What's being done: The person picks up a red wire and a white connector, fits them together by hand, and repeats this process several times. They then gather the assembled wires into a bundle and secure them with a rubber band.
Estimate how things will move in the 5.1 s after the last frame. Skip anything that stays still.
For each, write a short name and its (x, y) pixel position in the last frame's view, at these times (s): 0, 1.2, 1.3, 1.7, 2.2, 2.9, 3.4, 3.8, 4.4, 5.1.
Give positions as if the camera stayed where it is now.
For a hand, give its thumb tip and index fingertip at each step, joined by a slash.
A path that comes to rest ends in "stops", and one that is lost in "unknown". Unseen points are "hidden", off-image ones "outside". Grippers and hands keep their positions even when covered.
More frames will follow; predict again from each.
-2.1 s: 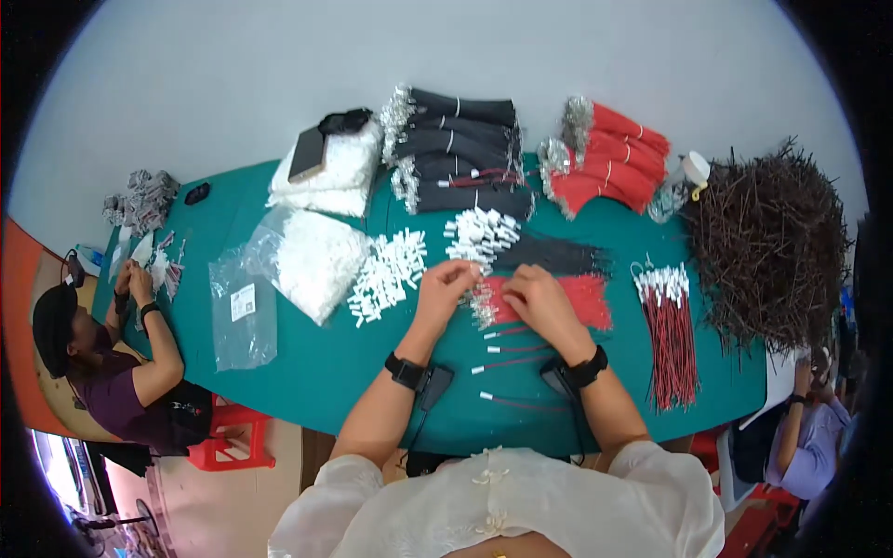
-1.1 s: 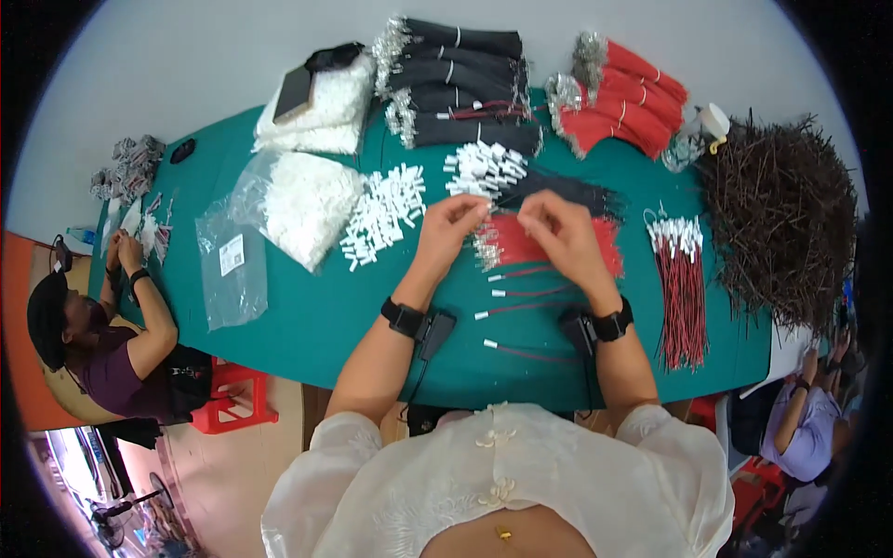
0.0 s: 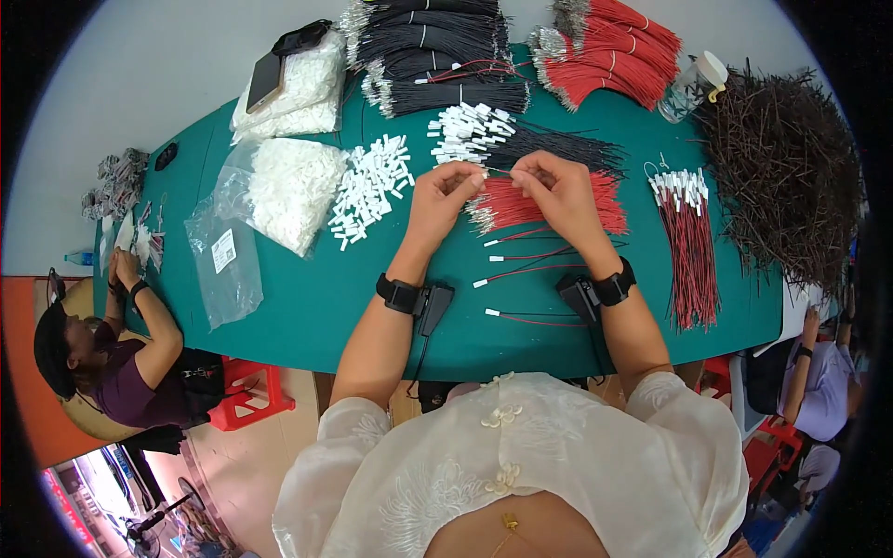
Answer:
black wire with white connector: (522, 174) (529, 184) (530, 186) (529, 187) (530, 188) (530, 187) (529, 243) (522, 268) stops
red wire: (536, 179) (539, 187) (538, 189) (537, 190) (538, 191) (538, 190) (534, 246) (529, 270) stops
black wire with white connector: hidden hidden hidden hidden hidden hidden hidden (530, 161) (522, 169) (516, 176)
left hand: (479, 176)/(482, 174) (485, 184)/(487, 179) (486, 185)/(489, 180) (489, 186)/(493, 180) (490, 187)/(492, 180) (490, 186)/(492, 181) (457, 164)/(459, 159) (464, 169)/(466, 166) stops
right hand: (518, 175)/(517, 173) (509, 182)/(513, 179) (508, 183)/(512, 182) (508, 184)/(508, 182) (508, 184)/(508, 180) (507, 183)/(510, 181) (535, 224)/(539, 215) (522, 163)/(524, 156) (521, 171)/(521, 164) (505, 198)/(506, 192)

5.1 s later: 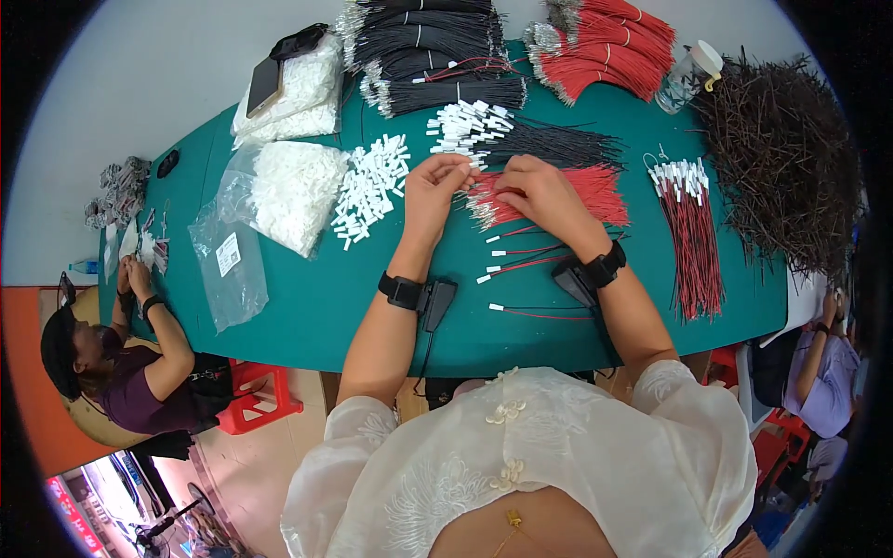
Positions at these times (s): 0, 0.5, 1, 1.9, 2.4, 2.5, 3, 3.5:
black wire with white connector: (516, 172) (516, 171) (522, 173) (524, 177) (528, 183) (529, 184) (546, 169) (536, 238)
red wire: (533, 188) (533, 186) (536, 178) (535, 180) (536, 186) (537, 187) (550, 172) (540, 241)
left hand: (465, 165)/(470, 159) (463, 164)/(469, 157) (471, 168)/(478, 163) (475, 169)/(480, 165) (480, 176)/(485, 172) (481, 177)/(486, 174) (462, 160)/(467, 157) (458, 182)/(454, 176)
right hand: (506, 193)/(507, 187) (505, 191)/(507, 185) (511, 172)/(513, 166) (510, 177)/(513, 170) (505, 183)/(508, 176) (504, 183)/(507, 178) (523, 172)/(524, 162) (508, 234)/(510, 225)

